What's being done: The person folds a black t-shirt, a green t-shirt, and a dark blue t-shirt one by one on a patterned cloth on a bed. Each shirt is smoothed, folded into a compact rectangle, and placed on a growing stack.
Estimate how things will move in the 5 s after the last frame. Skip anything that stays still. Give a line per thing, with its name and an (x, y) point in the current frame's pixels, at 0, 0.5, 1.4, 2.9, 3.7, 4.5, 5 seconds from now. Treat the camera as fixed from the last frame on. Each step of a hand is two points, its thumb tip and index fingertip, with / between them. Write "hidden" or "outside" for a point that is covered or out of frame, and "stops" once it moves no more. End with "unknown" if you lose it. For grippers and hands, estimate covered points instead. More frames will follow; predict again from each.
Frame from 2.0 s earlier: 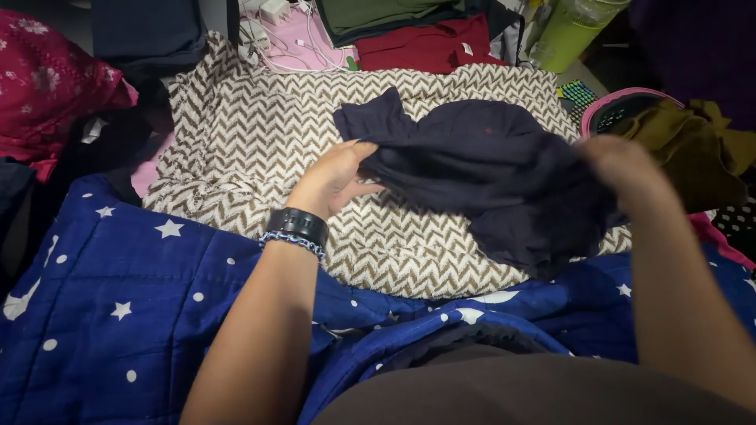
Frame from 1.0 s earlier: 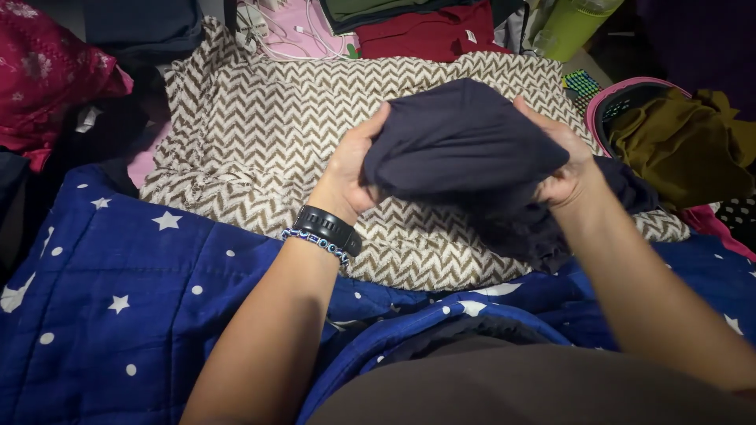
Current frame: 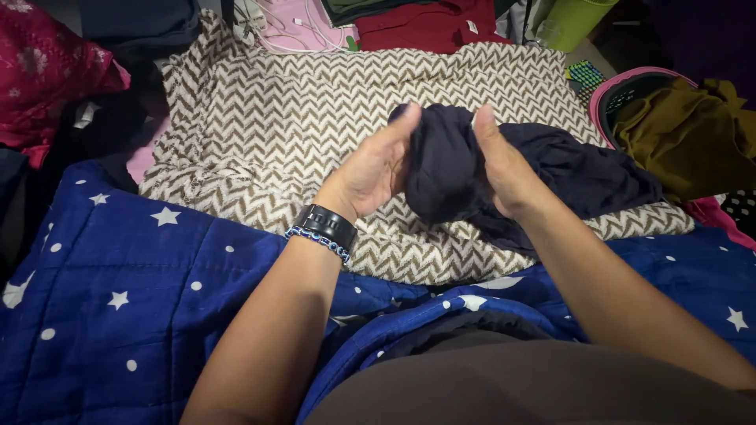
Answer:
dark navy t-shirt: (484, 177) (483, 125) (459, 179) (390, 145) (433, 161) (442, 158) (464, 165)
left hand: (411, 107)/(443, 135) (351, 92)/(345, 66) (302, 86)/(290, 68) (182, 57)/(188, 59) (397, 108)/(410, 107) (401, 106)/(416, 119) (409, 111)/(409, 92)
right hand: (489, 118)/(445, 132) (637, 59)/(592, 56) (454, 150)/(437, 132) (591, 137)/(583, 125) (490, 142)/(479, 119) (503, 153)/(488, 97) (570, 89)/(501, 87)

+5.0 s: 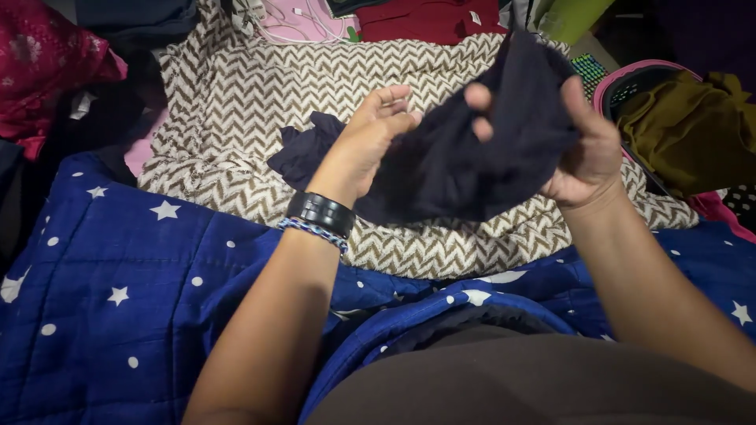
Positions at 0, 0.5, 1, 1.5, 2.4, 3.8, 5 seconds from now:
dark navy t-shirt: (467, 159) (430, 184) (415, 126) (424, 160) (398, 129) (411, 151) (441, 158)
left hand: (412, 104)/(411, 84) (453, 145)/(447, 138) (210, 18)/(227, 26) (397, 163)/(392, 139) (258, 60)/(276, 42) (414, 171)/(408, 160) (393, 161)/(399, 138)
right hand: (576, 82)/(506, 80) (496, 117)/(465, 133) (572, 83)/(556, 70) (536, 118)/(546, 82) (545, 156)/(542, 130) (463, 205)/(459, 181) (474, 159)/(475, 141)

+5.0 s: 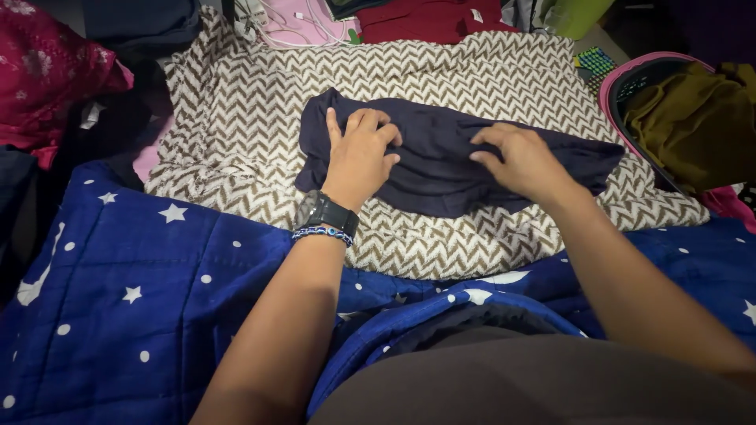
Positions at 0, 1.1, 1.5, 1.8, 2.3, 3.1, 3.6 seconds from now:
dark navy t-shirt: (439, 157) (444, 177) (444, 182) (438, 188) (462, 167) (455, 190) (442, 146)
left hand: (392, 162)/(397, 139) (381, 136)/(385, 129) (368, 106)/(365, 96) (408, 114)/(403, 100) (394, 140)/(399, 113) (444, 176)/(434, 117) (259, 69)/(255, 39)
right hand: (473, 157)/(473, 140) (464, 162)/(467, 146) (575, 57)/(569, 73) (437, 176)/(439, 130) (537, 61)/(525, 61) (463, 145)/(463, 123) (601, 111)/(583, 71)

